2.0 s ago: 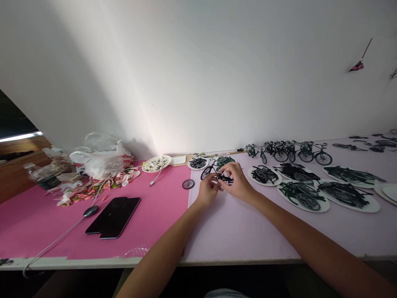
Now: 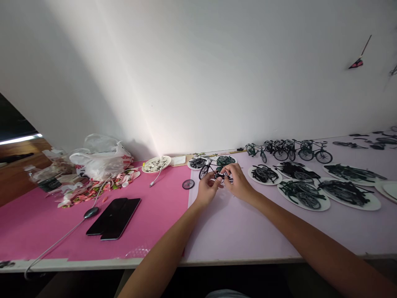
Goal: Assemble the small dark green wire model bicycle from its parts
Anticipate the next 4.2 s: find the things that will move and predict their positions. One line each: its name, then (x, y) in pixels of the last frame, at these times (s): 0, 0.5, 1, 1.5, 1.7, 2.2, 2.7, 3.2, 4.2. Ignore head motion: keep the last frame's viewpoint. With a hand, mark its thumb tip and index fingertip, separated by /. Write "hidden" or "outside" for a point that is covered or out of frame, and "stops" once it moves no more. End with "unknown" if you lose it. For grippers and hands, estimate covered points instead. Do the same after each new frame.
left hand: (223, 177)/(219, 173) (221, 176)/(218, 174) (219, 177)/(217, 174) (213, 177)/(214, 173) stops
right hand: (227, 177)/(223, 174) (226, 177)/(224, 175) (236, 166)/(232, 175) (222, 174)/(225, 177) (223, 174)/(226, 178) (223, 175)/(226, 179) stops

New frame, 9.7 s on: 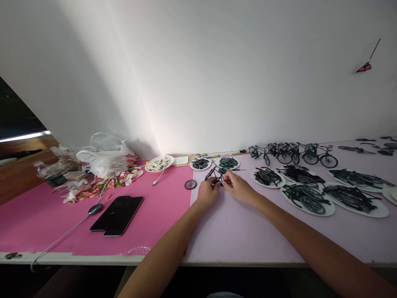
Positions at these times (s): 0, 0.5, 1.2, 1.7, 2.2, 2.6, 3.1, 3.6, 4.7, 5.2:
right hand: (224, 183)/(226, 182) (223, 183)/(226, 182) (223, 183)/(225, 182) (224, 183)/(225, 182) (224, 183)/(225, 182) (224, 184)/(225, 183) (223, 183)/(226, 183) (223, 180)/(229, 187) (230, 172)/(235, 177) (224, 175)/(234, 176)

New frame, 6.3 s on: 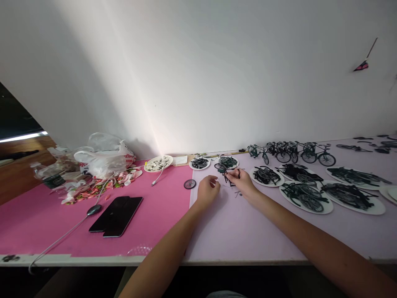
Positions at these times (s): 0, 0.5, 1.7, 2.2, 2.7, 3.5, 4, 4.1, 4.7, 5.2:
small dark green wire model bicycle: (225, 172) (217, 174) (219, 174) (218, 175) (217, 175) (216, 174) stops
right hand: (225, 173)/(237, 175) (223, 181)/(232, 182) (224, 177)/(232, 186) (227, 173)/(226, 174) (223, 175)/(224, 174) (225, 174)/(225, 171) (224, 176)/(223, 172) (224, 176)/(223, 172) (236, 166)/(235, 165) (239, 176)/(237, 177)

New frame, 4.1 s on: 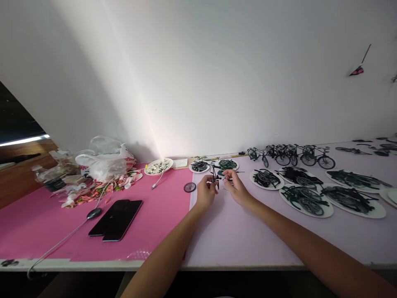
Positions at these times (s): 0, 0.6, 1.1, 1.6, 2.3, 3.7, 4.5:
small dark green wire model bicycle: (215, 177) (213, 177) (214, 177) (213, 177) (205, 175) stops
left hand: (218, 180)/(215, 180) (219, 180)/(216, 179) (219, 179)/(216, 180) (219, 180)/(216, 180) (210, 175)/(208, 174) (212, 176)/(208, 176) (215, 178)/(211, 178)
right hand: (224, 180)/(223, 175) (236, 169)/(235, 168) (239, 179)/(237, 180) (238, 180)/(234, 180) (233, 180)/(230, 181) (219, 194)/(213, 196) (220, 185)/(214, 188)

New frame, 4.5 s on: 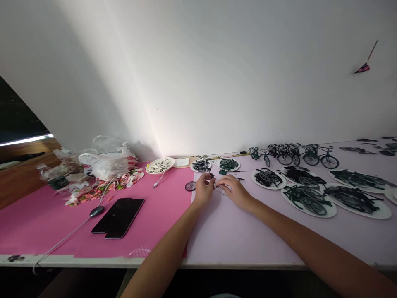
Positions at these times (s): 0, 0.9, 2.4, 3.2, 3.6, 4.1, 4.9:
right hand: (221, 184)/(215, 187) (221, 182)/(219, 183) (224, 181)/(222, 182) (225, 180)/(222, 175) (233, 181)/(231, 181) (228, 181)/(227, 181) (219, 188)/(226, 193)

